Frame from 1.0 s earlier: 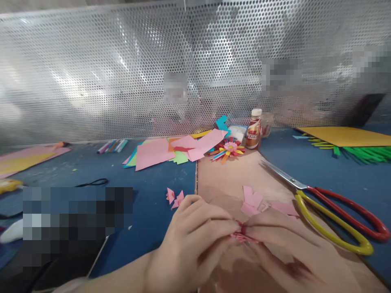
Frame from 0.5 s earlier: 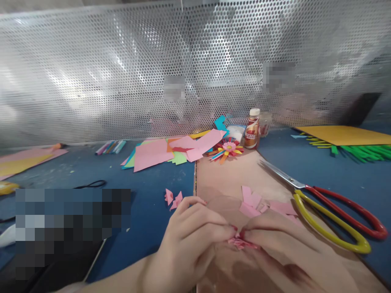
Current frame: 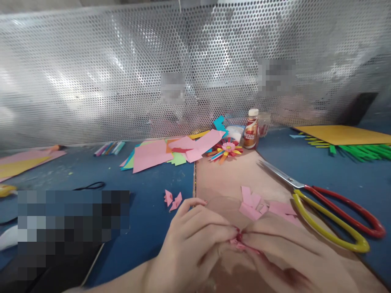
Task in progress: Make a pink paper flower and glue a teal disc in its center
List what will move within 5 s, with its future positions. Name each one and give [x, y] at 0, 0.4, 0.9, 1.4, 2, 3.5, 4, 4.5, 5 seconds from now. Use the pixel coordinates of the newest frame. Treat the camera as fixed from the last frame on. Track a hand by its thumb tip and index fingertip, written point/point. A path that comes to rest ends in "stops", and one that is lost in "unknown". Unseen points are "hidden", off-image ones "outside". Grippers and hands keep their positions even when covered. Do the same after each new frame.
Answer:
pink paper flower ring: [239, 242] [241, 240] [241, 241] [221, 216] [123, 176] [144, 190] [151, 194] [152, 196] [149, 191]
left hand: [222, 232]/[239, 237] [234, 238]/[244, 243] [226, 230]/[234, 228] [214, 200]/[216, 200] [117, 168]/[116, 168] [139, 179]/[141, 179] [145, 182]/[144, 183] [146, 184]/[144, 185] [141, 182]/[142, 180]
right hand: [252, 240]/[243, 245] [253, 241]/[247, 252] [245, 233]/[245, 243] [230, 224]/[223, 212] [165, 203]/[170, 195] [171, 195]/[167, 197] [171, 193]/[167, 194] [169, 183]/[164, 184] [162, 175]/[157, 171]

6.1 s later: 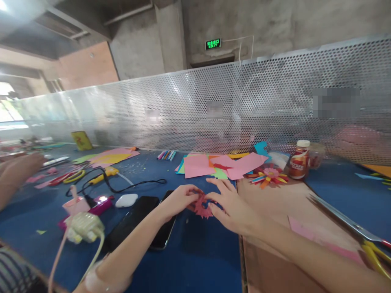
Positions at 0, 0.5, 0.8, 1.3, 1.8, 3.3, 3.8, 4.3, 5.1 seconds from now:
pink paper flower ring: [203, 208] [203, 207] [202, 206] [205, 201] [208, 200] hidden hidden hidden [221, 134]
yellow hot glue gun: [105, 174] [105, 174] [105, 174] [105, 174] [105, 174] [105, 174] hidden hidden [258, 130]
right hand: [214, 205]/[204, 201] [216, 219]/[206, 215] [219, 214]/[208, 215] [212, 197]/[211, 197] [213, 192]/[213, 195] [228, 184]/[225, 186] [228, 184]/[224, 186] [196, 184]/[188, 185] [248, 134]/[243, 126]

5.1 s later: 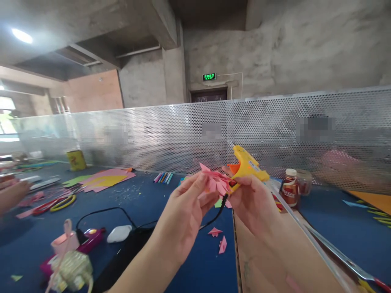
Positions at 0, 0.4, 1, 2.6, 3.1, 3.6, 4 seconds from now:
pink paper flower ring: [215, 180] [210, 164] stops
yellow hot glue gun: [247, 167] [276, 147] [255, 169] [264, 172] [269, 176] stops
left hand: [206, 172]/[211, 174] [204, 158]/[205, 155] [202, 158]/[202, 155] [203, 160]/[203, 147] [202, 160]/[203, 148] [201, 163]/[204, 151] [198, 163]/[202, 150]
right hand: [237, 176]/[233, 168] [265, 167]/[252, 159] [241, 182]/[239, 187] [247, 183]/[255, 198] [248, 186]/[261, 205] [252, 193]/[255, 200] [253, 190]/[246, 185]

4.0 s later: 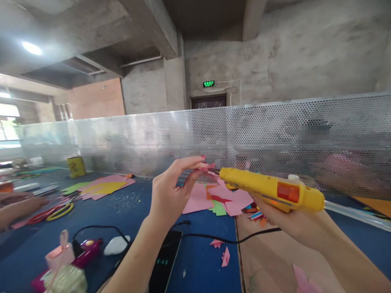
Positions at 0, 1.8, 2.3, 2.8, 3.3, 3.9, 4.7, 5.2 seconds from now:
pink paper flower ring: [210, 171] [159, 151] [147, 147] [155, 155] [182, 169] [191, 177] [201, 176] [202, 173]
yellow hot glue gun: [272, 188] [215, 162] [182, 177] [152, 189] [124, 202] stops
folded pink paper petal: [216, 243] [216, 243] [216, 243] [216, 243] [216, 243] [215, 240] [215, 191] [213, 191]
left hand: [199, 171]/[203, 158] [151, 147]/[144, 137] [137, 143]/[128, 134] [146, 148]/[141, 138] [178, 163]/[179, 155] [190, 170]/[190, 165] [202, 178]/[206, 172] [203, 173]/[204, 172]
right hand: [256, 199]/[248, 193] [212, 166]/[213, 181] unknown

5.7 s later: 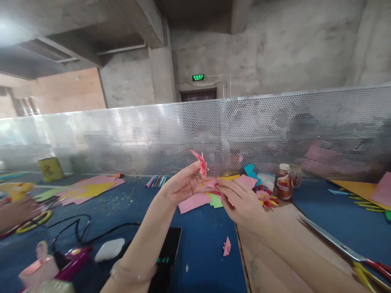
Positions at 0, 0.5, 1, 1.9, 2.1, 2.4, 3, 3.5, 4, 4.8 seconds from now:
pink paper flower ring: [201, 164] [201, 165] [214, 175] [230, 187] [230, 188] [231, 191] [229, 192] [229, 192] [229, 193] [231, 187]
folded pink paper petal: [212, 186] [220, 191] [221, 179] [233, 180] hidden hidden hidden hidden hidden hidden
left hand: [202, 164]/[202, 165] [201, 163]/[203, 166] [212, 170]/[212, 167] [226, 182]/[225, 171] [225, 182]/[225, 171] [224, 183]/[226, 170] [224, 183]/[226, 170] [225, 183]/[226, 169] [226, 183]/[224, 169] [228, 180]/[225, 160]
right hand: [224, 193]/[216, 188] [217, 194]/[216, 186] [227, 181]/[229, 167] [235, 176]/[242, 171] [235, 178]/[240, 180] [235, 178]/[238, 182] [235, 181]/[235, 166] [235, 180]/[236, 183] [234, 181]/[233, 183] [236, 174]/[241, 153]

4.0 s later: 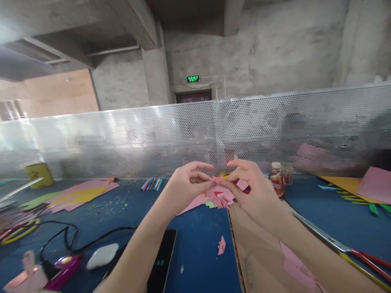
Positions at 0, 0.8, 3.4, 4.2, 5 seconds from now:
pink paper flower ring: [220, 192] [220, 186] [231, 239] [213, 184] [217, 190]
left hand: [216, 183]/[215, 169] [217, 179]/[215, 160] [215, 236]/[210, 231] [208, 182]/[207, 194] [216, 185]/[213, 193]
right hand: [225, 180]/[224, 183] [226, 174]/[230, 152] unknown

